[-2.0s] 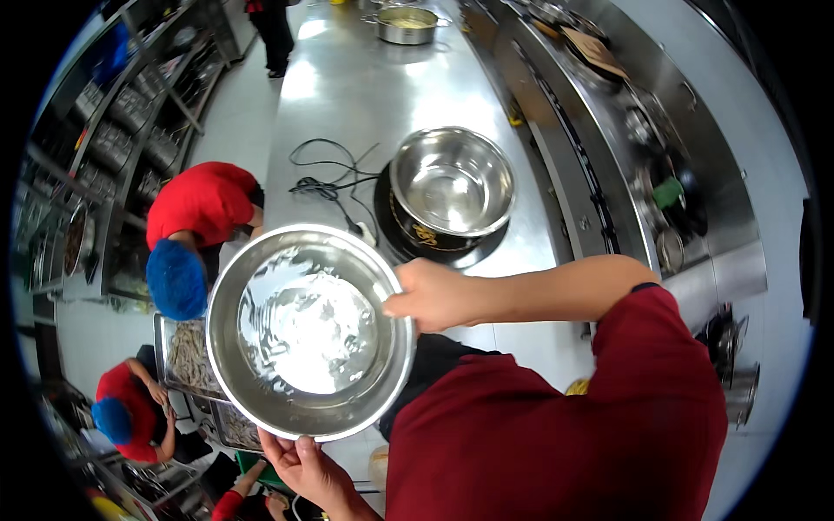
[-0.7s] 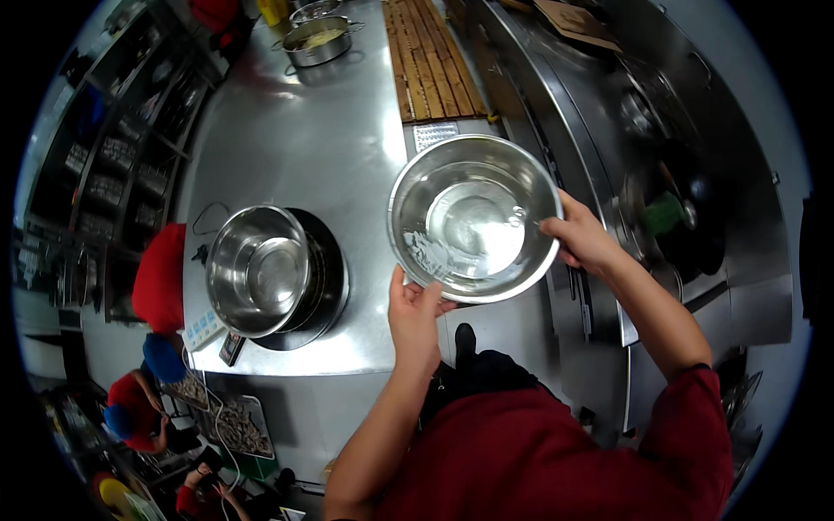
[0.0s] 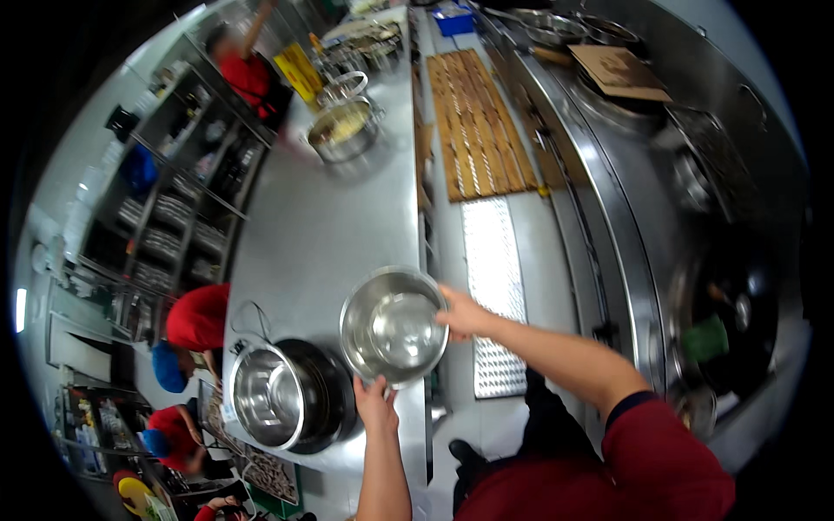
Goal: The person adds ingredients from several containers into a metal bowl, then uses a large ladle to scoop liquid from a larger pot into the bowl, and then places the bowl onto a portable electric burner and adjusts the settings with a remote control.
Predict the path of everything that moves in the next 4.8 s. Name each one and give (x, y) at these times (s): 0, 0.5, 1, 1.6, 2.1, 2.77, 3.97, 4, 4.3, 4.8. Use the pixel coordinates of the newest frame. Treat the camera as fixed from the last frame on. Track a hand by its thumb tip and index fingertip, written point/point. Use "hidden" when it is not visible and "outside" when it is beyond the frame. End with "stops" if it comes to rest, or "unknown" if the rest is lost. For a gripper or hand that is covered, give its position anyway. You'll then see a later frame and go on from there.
steel bowl of water: (394, 327) (357, 308) (331, 288) (322, 273) stops
left hand: (382, 379)/(361, 367) (358, 361)/(343, 357) (356, 331)/(348, 333) (375, 323)/(365, 346) (419, 290)/(414, 323) (417, 271)/(415, 292) (437, 240)/(428, 254) (450, 231)/(439, 244) (435, 241)/(432, 261) (394, 353)/(391, 369)
right hand: (438, 319)/(430, 283) (393, 289)/(389, 264) (361, 212)/(354, 208) outside/(235, 1) (202, 5)/(200, 9) (200, 9)/(201, 10) (215, 5)/(209, 7) (217, 7)/(210, 10) (244, 43)/(236, 51) (359, 112)/(355, 120)

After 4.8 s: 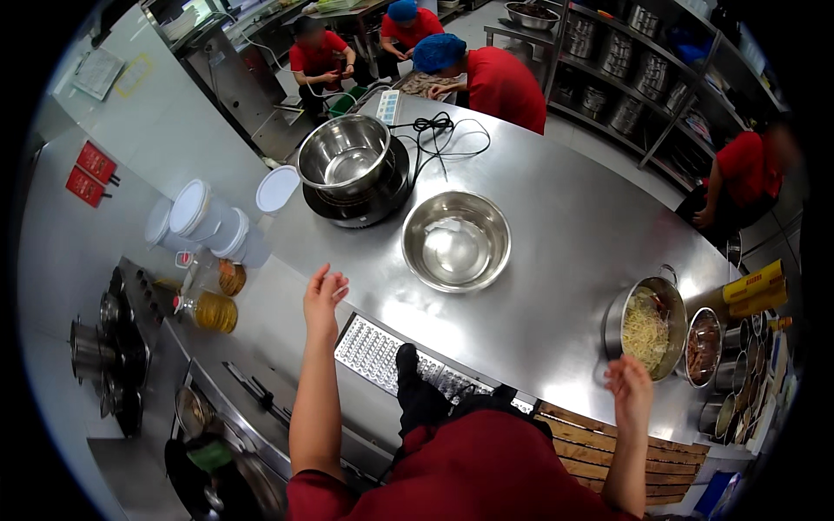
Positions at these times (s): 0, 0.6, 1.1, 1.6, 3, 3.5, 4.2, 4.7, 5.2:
steel mixing bowl: (344, 154) (338, 155) (461, 231) (521, 359) (682, 465) (723, 433) (739, 442) (741, 445) (749, 439)
thin long-handled paste spoon: hidden hidden hidden hidden hidden hidden (717, 443) (719, 441) (736, 448)
left hand: (331, 276)/(329, 267) (335, 193)/(345, 197) (392, 231)/(400, 201) (459, 326)/(474, 314) (657, 438)/(667, 425) (695, 423)/(699, 404) (703, 466)/(699, 451) (701, 469)/(703, 454) (705, 453)/(706, 440)
right hand: (629, 367)/(624, 355) (467, 378)/(465, 372) (458, 393)/(463, 387) (431, 445)/(442, 446) (644, 512)/(649, 500) (726, 430)/(728, 425) (720, 449)/(720, 447) (722, 453)/(720, 450) (736, 470)/(737, 462)

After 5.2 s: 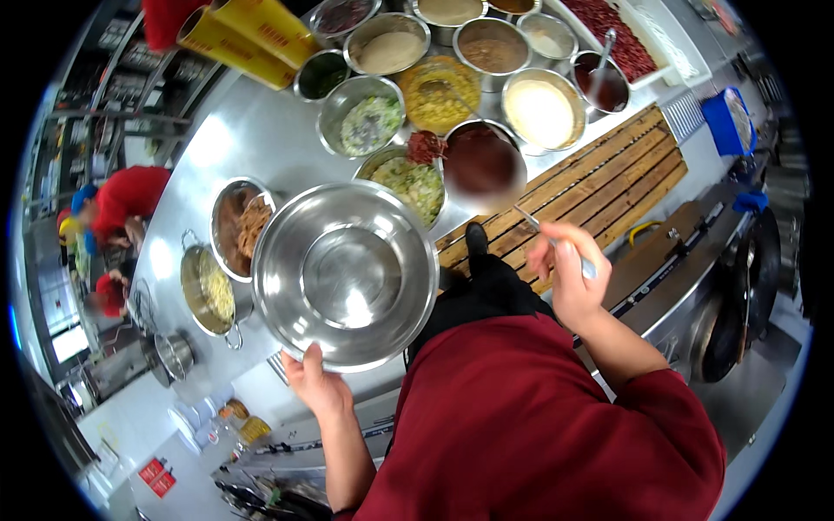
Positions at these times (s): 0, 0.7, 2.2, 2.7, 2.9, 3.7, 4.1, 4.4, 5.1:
steel mixing bowl: (345, 275) (363, 250) (308, 303) (314, 295) (318, 290) (345, 213) (327, 238) (292, 302) (306, 302)
thin long-handled paste spoon: (502, 197) (447, 245) (491, 200) (491, 200) (491, 200) (491, 200) (491, 200) hidden hidden
steel serving spoon: (460, 109) (460, 109) (444, 90) (450, 98) (449, 103) (406, 199) (462, 102) (465, 106) (450, 103)
left hand: (313, 345)/(297, 330) (324, 317)/(310, 303) (296, 375)/(279, 365) (300, 369)/(284, 356) (301, 362)/(284, 348) (312, 283)/(303, 281) (300, 310)/(287, 300) (286, 370)/(271, 360) (301, 370)/(286, 363)
right hand: (563, 243)/(543, 225) (504, 292)/(489, 281) (444, 102)/(444, 102) (458, 94)/(449, 99) (458, 107)/(450, 108) (475, 247)/(441, 241) (490, 117)/(472, 111) (468, 138)/(457, 136) (402, 189)/(392, 185)

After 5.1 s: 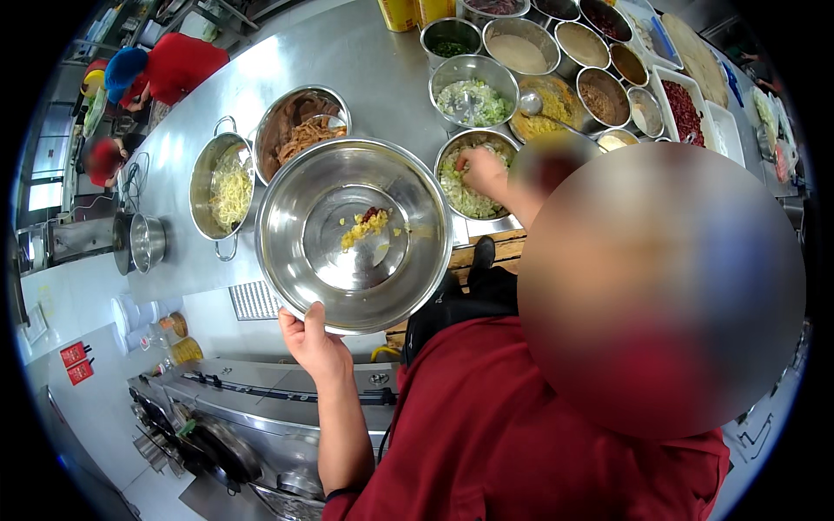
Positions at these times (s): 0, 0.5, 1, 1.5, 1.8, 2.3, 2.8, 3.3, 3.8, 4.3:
steel mixing bowl: (353, 236) (386, 213) (469, 245) (592, 352) (624, 370) (658, 376) (662, 402) (645, 423) (632, 441) (559, 501)
large ladle with wooden handle: (718, 381) (718, 381) (718, 381) (718, 381) (672, 436) (670, 431) (562, 497) (525, 488) (514, 510) (495, 482)
left hand: (315, 305)/(300, 292) (335, 281)/(324, 274) (394, 294)/(392, 256) (564, 353)/(582, 325) (614, 371)/(629, 350) (664, 371)/(676, 354) (691, 373)/(693, 372) (681, 394)/(684, 394) (668, 416)/(672, 416) (598, 484)/(602, 481)
right hand: (469, 175)/(460, 166) (421, 203)/(416, 175) (483, 323)/(493, 316) (590, 471)/(595, 465) (646, 473)/(641, 474) (649, 457)/(647, 454) (569, 488)/(556, 498) (519, 461)/(502, 469) (502, 500)/(490, 497) (509, 496)/(491, 505)

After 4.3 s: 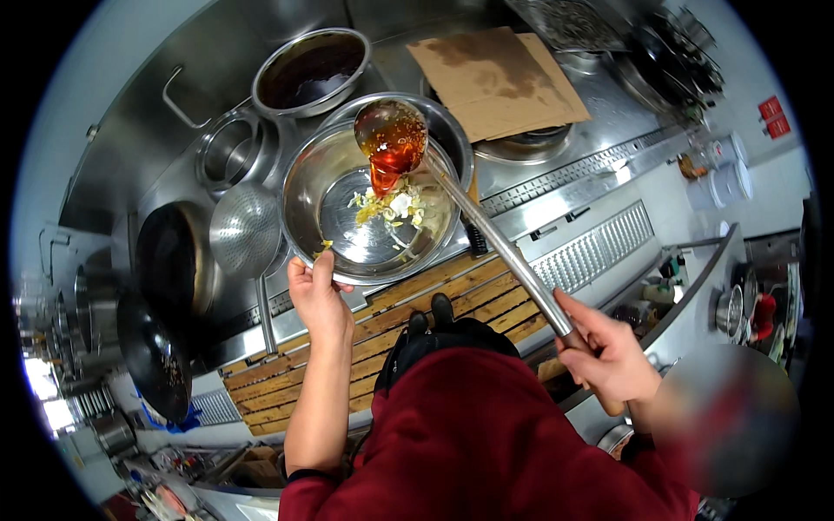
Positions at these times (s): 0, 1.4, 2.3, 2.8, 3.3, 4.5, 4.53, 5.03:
steel mixing bowl: (371, 202) (700, 205) (750, 231) (759, 272) (754, 289) stops
large ladle with wooden handle: (489, 234) (677, 267) (726, 274) (737, 289) (746, 290) stops
left hand: (324, 251)/(318, 254) (666, 190)/(662, 187) (733, 214)/(732, 212) (750, 254)/(749, 252) (749, 274)/(748, 271) (747, 296)/(748, 299) (746, 298)/(747, 302) (736, 313)/(739, 321)
right hand: (565, 359)/(557, 297) (697, 325)/(709, 304) (737, 269)/(743, 274) (747, 277)/(748, 286) (758, 272)/(755, 284) (736, 278)/(728, 278) (733, 272)/(725, 272) (709, 215)/(701, 212)

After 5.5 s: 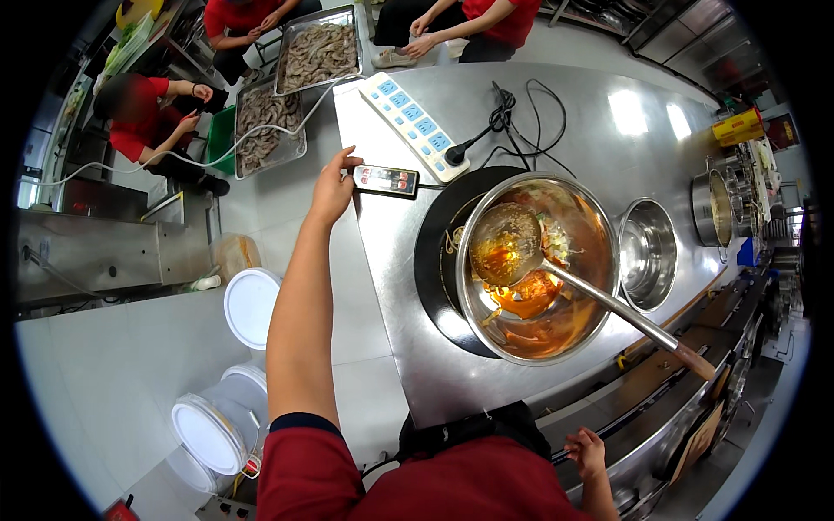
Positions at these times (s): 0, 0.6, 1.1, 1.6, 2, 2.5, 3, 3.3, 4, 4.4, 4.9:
small wired remote control: (384, 181) (386, 184) (388, 183) (386, 184) (386, 183) (388, 183) (387, 183) (386, 184) (389, 193) stops
left hand: (346, 180)/(353, 150) (360, 179)/(355, 155) (365, 169)/(357, 153) (365, 171)/(361, 157) (358, 171)/(356, 158) (364, 177)/(359, 160) (365, 181)/(358, 160) (362, 180)/(358, 162) (361, 185)/(359, 173) (363, 189)/(359, 177) (371, 198)/(361, 181)

